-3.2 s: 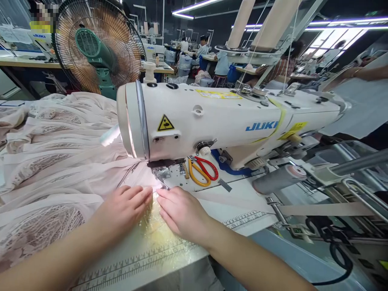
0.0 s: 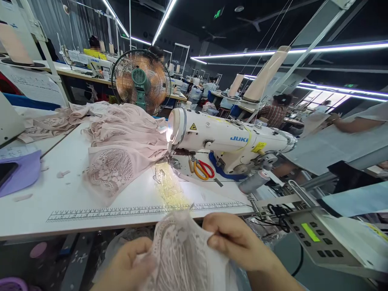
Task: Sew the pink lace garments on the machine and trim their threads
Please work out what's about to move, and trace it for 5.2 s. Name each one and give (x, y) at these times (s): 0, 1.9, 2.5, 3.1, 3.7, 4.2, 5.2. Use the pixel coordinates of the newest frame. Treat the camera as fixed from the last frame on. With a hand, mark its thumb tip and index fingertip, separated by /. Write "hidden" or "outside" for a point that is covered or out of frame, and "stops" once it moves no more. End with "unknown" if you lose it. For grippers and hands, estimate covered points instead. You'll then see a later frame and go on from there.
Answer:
pink lace bra: (182, 255) (113, 176) (111, 172) (113, 167) (116, 159) (118, 160) (122, 155)
left hand: (158, 257)/(162, 261) (162, 166)/(163, 165) (165, 161)/(166, 159) (164, 180)/(166, 175) (167, 174)/(170, 169) (171, 174)/(170, 167) (161, 179)/(171, 176)
right hand: (210, 239)/(208, 247) (145, 192)/(143, 187) (146, 191)/(142, 186) (153, 197)/(152, 196) (179, 201)/(174, 192) (173, 200)/(170, 189) (164, 196)/(165, 183)

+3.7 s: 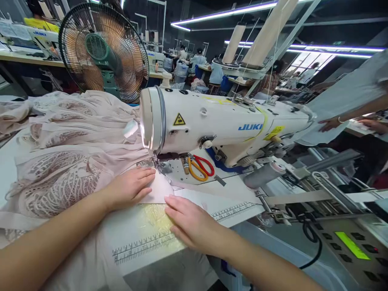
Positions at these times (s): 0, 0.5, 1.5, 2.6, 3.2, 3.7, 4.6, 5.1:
pink lace bra: (61, 190) (62, 193) (72, 182) (67, 181) (54, 192) (37, 234) (69, 204) (66, 210)
left hand: (152, 188)/(156, 177) (157, 187)/(157, 174) (145, 196)/(159, 187) (138, 177)/(148, 171) (100, 201)/(115, 185) unknown
right hand: (171, 227)/(164, 213) (162, 230)/(158, 210) (150, 224)/(150, 202) (156, 213)/(153, 211) outside outside (146, 206)/(141, 194) (143, 208)/(140, 198)

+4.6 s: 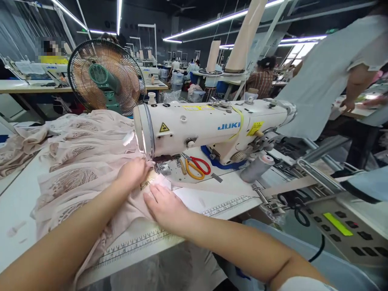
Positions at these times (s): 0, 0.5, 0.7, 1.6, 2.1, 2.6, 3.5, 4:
pink lace bra: (85, 206) (85, 208) (84, 207) (91, 195) (92, 198) (91, 197) (82, 194) (78, 194)
left hand: (148, 167)/(144, 168) (150, 184)/(155, 182) (151, 189)/(155, 181) (151, 182)/(155, 177) (155, 196)/(160, 191) (149, 195)/(156, 193) unknown
right hand: (149, 205)/(144, 195) (147, 207)/(145, 199) (155, 209)/(150, 198) (165, 204)/(159, 195) (164, 201)/(158, 190) (161, 202)/(157, 190) (195, 288)/outside (194, 255)/(189, 239)

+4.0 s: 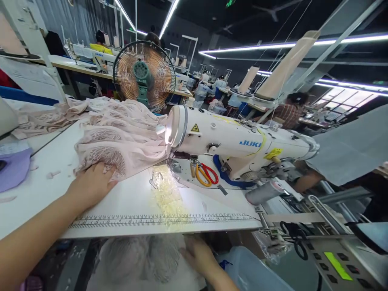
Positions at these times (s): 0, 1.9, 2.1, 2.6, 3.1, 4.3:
pink lace bra: (106, 160) (125, 133) stops
pink lace bra: (145, 260) (174, 275) (136, 224) (113, 164) (115, 165) (113, 159)
left hand: (114, 177)/(114, 168) (130, 283)/(140, 240) (94, 210)/(109, 192) (91, 155)/(95, 142) (123, 183)/(134, 169) (166, 173)/(166, 166)
right hand: (182, 251)/(180, 236) (216, 258)/(209, 251) (180, 208)/(176, 200) (161, 178)/(159, 182) (153, 184)/(149, 177) (170, 204)/(168, 192)

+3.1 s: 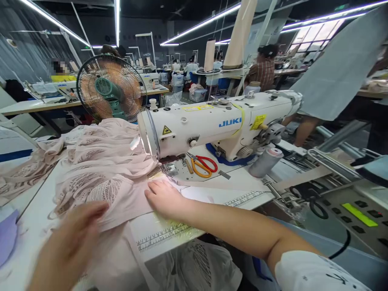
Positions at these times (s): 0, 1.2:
left hand: (114, 219)/(122, 197) (163, 183)/(162, 175)
right hand: (153, 199)/(147, 194) (176, 214)/(170, 202)

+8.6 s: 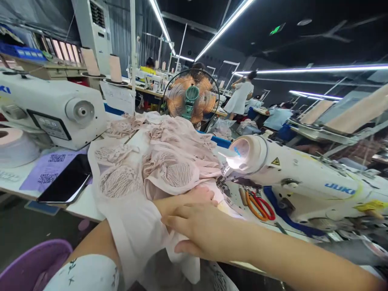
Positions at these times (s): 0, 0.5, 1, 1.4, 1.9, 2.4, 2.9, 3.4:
pink lace bra: (173, 175) (172, 173) (172, 171) (179, 170) (185, 168) (186, 164) (187, 165) (183, 166)
pale pink lace bra: (124, 194) (125, 192) (151, 173) hidden hidden hidden hidden hidden
right hand: (173, 257)/(161, 225) (127, 187)/(132, 190) (187, 242)/(184, 237) (231, 210)/(230, 212) (230, 209)/(225, 203) (230, 210)/(228, 208) (232, 212)/(229, 212) (232, 213)/(229, 213)

